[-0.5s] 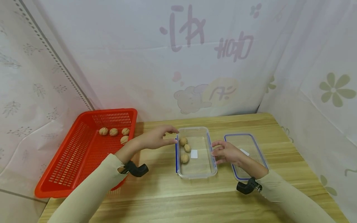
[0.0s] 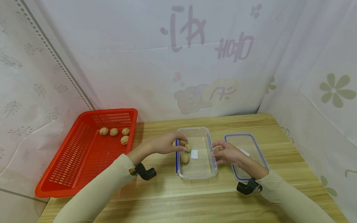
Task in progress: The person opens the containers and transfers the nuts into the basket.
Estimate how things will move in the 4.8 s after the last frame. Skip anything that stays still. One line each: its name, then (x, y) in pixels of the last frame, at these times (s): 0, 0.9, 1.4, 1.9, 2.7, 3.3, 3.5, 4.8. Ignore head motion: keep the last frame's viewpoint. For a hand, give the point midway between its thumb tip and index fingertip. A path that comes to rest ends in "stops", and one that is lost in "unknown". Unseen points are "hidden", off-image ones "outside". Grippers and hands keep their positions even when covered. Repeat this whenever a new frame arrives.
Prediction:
large walnut: (185, 159) (185, 159) (186, 159) (187, 159) (189, 159) (192, 151) (192, 149) (180, 135)
left hand: (182, 147) (183, 156) (181, 157) (180, 158) (185, 160) (188, 153) (188, 151) (176, 137)

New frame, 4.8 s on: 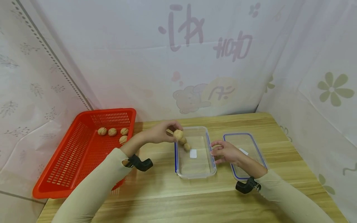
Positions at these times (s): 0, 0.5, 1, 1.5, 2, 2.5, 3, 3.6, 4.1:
large walnut: (178, 134) (166, 131) (153, 128) (138, 126) (121, 125) (110, 127) (106, 132) (108, 138) (110, 140)
left hand: (175, 137) (163, 133) (150, 130) (135, 128) (118, 126) (107, 128) (103, 132) (104, 138) (105, 140)

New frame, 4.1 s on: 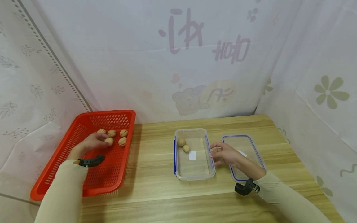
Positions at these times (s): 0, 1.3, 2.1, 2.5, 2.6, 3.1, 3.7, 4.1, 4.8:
left hand: (104, 142) (105, 142) (98, 135) (102, 130) (104, 129) (117, 129) (136, 130) (153, 132) (178, 137)

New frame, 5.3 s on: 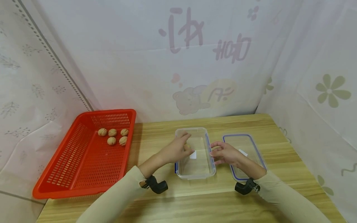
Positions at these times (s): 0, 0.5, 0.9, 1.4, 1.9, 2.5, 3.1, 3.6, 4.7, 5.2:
small walnut: (186, 147) hidden hidden hidden (195, 149) (195, 148) (196, 149) (197, 146) (175, 127) (149, 121)
left hand: (188, 143) (188, 149) (190, 154) (188, 151) (190, 147) (191, 148) (192, 150) (195, 148) (172, 128) (147, 120)

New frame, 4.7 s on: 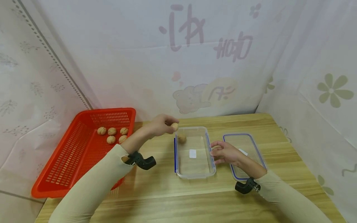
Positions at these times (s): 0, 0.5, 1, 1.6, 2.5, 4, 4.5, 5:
small walnut: (175, 126) (148, 120) (121, 121) (99, 126) hidden (98, 141) stops
left hand: (172, 127) (147, 119) (119, 120) (95, 124) unknown

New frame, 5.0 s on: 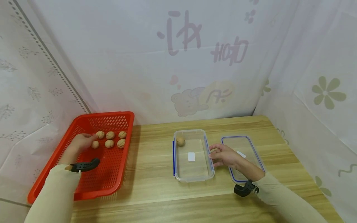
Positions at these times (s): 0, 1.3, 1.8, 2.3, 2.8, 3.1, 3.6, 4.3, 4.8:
left hand: (87, 137) (108, 128) (126, 130) (146, 134) (167, 139) (178, 142) (190, 144) (186, 142) (185, 146)

